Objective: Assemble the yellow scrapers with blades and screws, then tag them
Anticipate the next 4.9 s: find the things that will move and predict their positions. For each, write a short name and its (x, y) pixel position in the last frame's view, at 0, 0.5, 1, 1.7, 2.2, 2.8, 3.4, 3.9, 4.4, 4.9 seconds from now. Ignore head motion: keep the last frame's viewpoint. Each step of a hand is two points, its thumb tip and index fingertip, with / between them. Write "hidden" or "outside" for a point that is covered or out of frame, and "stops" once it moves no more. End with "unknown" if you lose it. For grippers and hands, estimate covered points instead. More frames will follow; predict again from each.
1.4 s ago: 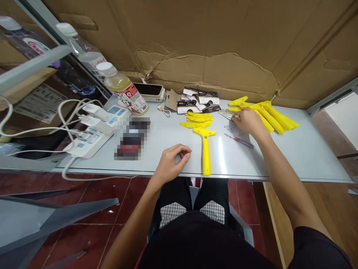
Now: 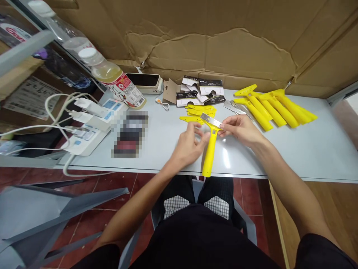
yellow scraper handle: (210, 148) (210, 151) (217, 147) (210, 149) (211, 150) (215, 147) (212, 146) (217, 146) (215, 147) (213, 149)
steel scraper blade: (211, 120) (216, 127) (216, 123) (215, 126) (216, 127) (218, 123) (215, 121) (212, 122) (215, 123) (214, 125)
left hand: (209, 134)/(202, 129) (214, 123)/(211, 124) (212, 126)/(211, 122) (210, 121)/(207, 120) (211, 125)/(208, 120) (212, 131)/(208, 126) (209, 122)/(200, 119) (208, 123)/(200, 119) (211, 123)/(203, 117) (209, 126)/(200, 118)
right hand: (217, 127)/(221, 127) (221, 127)/(224, 129) (224, 122)/(227, 127) (223, 121)/(222, 125) (222, 125)/(222, 124) (229, 119)/(229, 121) (226, 126)/(225, 126) (224, 125)/(223, 121) (223, 125)/(225, 123) (220, 127)/(221, 128)

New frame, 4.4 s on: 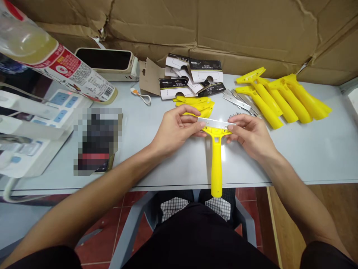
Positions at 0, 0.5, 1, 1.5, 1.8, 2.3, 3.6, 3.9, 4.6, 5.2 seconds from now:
steel scraper blade: (215, 124) (214, 128) (215, 126) (215, 125) (214, 126) (215, 126) (222, 125) (228, 127) hidden hidden
yellow blade cover plate: hidden hidden hidden hidden hidden (191, 107) (217, 126) (219, 123) (216, 129) (214, 135)
left hand: (210, 125)/(199, 117) (208, 128)/(195, 118) (212, 129)/(206, 132) (205, 117)/(198, 125) (182, 106)/(188, 99) (191, 109)/(194, 111) (216, 120)/(209, 120) (216, 120)/(212, 124) (216, 133)/(208, 123) (210, 136)/(215, 135)
right hand: (225, 127)/(228, 123) (222, 130)/(222, 130) (222, 130)/(223, 132) (224, 127)/(226, 131) (224, 127)/(225, 131) (223, 129)/(225, 131) (222, 129)/(223, 131) (222, 128)/(223, 130) (222, 130)/(219, 136) (222, 133)/(217, 138)

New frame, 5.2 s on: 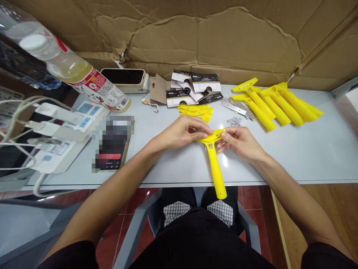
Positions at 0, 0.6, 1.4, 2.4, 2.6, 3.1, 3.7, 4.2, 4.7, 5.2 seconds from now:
yellow scraper handle: (215, 163) (216, 161) (209, 155) (205, 157) (208, 158) (214, 158) (215, 157) (213, 156) stops
steel scraper blade: hidden (215, 128) (212, 122) (213, 124) (212, 124) (211, 123) (210, 123) (213, 121) stops
yellow blade cover plate: (213, 136) (210, 135) (211, 128) (210, 129) (211, 129) (212, 128) (212, 128) (212, 127) (215, 126) (248, 139)
left hand: (209, 137)/(213, 137) (210, 133)/(212, 126) (212, 130)/(207, 124) (211, 130)/(205, 125) (214, 132)/(210, 128) (215, 137)/(214, 129) (216, 137)/(214, 129) (212, 128)/(213, 129) (202, 115)/(209, 122) (201, 115)/(207, 123)
right hand: (219, 134)/(216, 139) (220, 131)/(215, 135) (226, 123)/(221, 133) (219, 133)/(222, 130) (222, 132)/(224, 129) (224, 127)/(224, 126) (225, 124)/(224, 124) (226, 125)/(224, 122) (229, 122)/(229, 122) (238, 115)/(236, 120)

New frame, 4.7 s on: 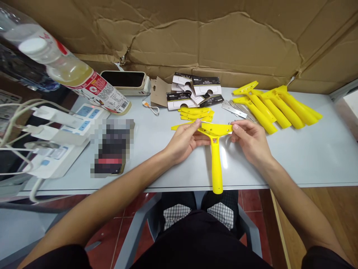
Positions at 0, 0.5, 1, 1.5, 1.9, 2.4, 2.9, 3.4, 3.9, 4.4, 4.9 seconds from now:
yellow scraper handle: (216, 158) (215, 157) (215, 160) (212, 161) (212, 161) (220, 169) (215, 158) (214, 159) (214, 160) (214, 161) (212, 164)
steel scraper blade: (216, 124) (215, 126) (214, 129) (212, 129) (211, 130) (217, 138) (211, 128) (212, 125) (214, 126) (213, 130) (212, 132)
yellow blade cover plate: (216, 129) (249, 142) (235, 150) (264, 154) (273, 156) (266, 160) (248, 151) (248, 148) (245, 150) (246, 150) (246, 153)
left hand: (203, 118)/(210, 125) (202, 118)/(208, 126) (206, 118)/(210, 129) (207, 124)/(210, 131) (207, 127)/(209, 134) (212, 130)/(214, 140) (205, 123)/(210, 129) (215, 132)/(212, 134) (217, 139)/(211, 139) (218, 141)/(212, 137) (216, 134)/(211, 141)
right hand: (231, 126)/(230, 126) (240, 119)/(238, 124) (222, 135)/(226, 139) (248, 142)/(251, 136) (262, 144)/(261, 144) (257, 137)/(249, 136) (219, 140)/(230, 141) (222, 130)/(223, 130) (223, 130)/(227, 132) (222, 134)/(227, 135) (221, 136)/(223, 138)

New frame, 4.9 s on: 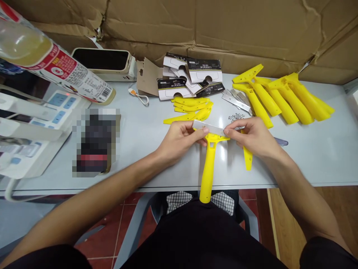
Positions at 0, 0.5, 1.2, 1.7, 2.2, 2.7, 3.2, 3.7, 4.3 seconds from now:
yellow scraper handle: (209, 165) (207, 167) (219, 166) (219, 164) (220, 165) (220, 163) (222, 164) (223, 161) (228, 161)
steel scraper blade: (210, 129) (207, 129) (213, 132) (213, 129) (216, 130) (216, 128) (213, 129) (215, 123) (219, 123)
yellow blade cover plate: (247, 153) (247, 156) (249, 155) (248, 153) (258, 164) (251, 161) (227, 124) (217, 130) (217, 130)
left hand: (215, 131)/(208, 138) (214, 130)/(207, 136) (207, 131)/(204, 137) (204, 130)/(202, 135) (203, 130)/(201, 136) (201, 128)/(202, 134) (204, 129)/(204, 133) stops
right hand: (220, 132)/(223, 135) (216, 135)/(220, 139) (220, 134)/(225, 137) (221, 130)/(228, 127) (252, 123)/(262, 149) (252, 152)/(251, 143) (244, 121)/(256, 114) (226, 125)/(236, 119) (223, 128)/(232, 121)

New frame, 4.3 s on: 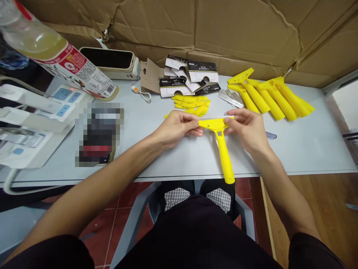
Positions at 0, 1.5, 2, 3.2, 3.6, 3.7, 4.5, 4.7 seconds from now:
yellow scraper handle: (224, 151) (215, 149) (212, 149) (206, 149) stops
steel scraper blade: (215, 117) (212, 113) (212, 113) (208, 114) (208, 114) (209, 114) (203, 113) (204, 113)
yellow blade cover plate: (214, 123) (212, 119) (210, 118) (207, 120) (206, 120) (207, 120) (203, 118) (204, 119)
small metal screw: hidden hidden hidden hidden hidden (245, 125) (215, 123) (216, 124)
left hand: (203, 123)/(203, 124) (208, 121)/(208, 122) (216, 126)/(212, 125) (212, 124)/(208, 124) stops
right hand: (219, 120)/(227, 115) (212, 122)/(215, 121) (213, 122)/(213, 121) (251, 120)/(239, 117) (253, 124)/(252, 130) (252, 124)/(251, 131) (222, 123)/(218, 128) (221, 124)/(222, 130)

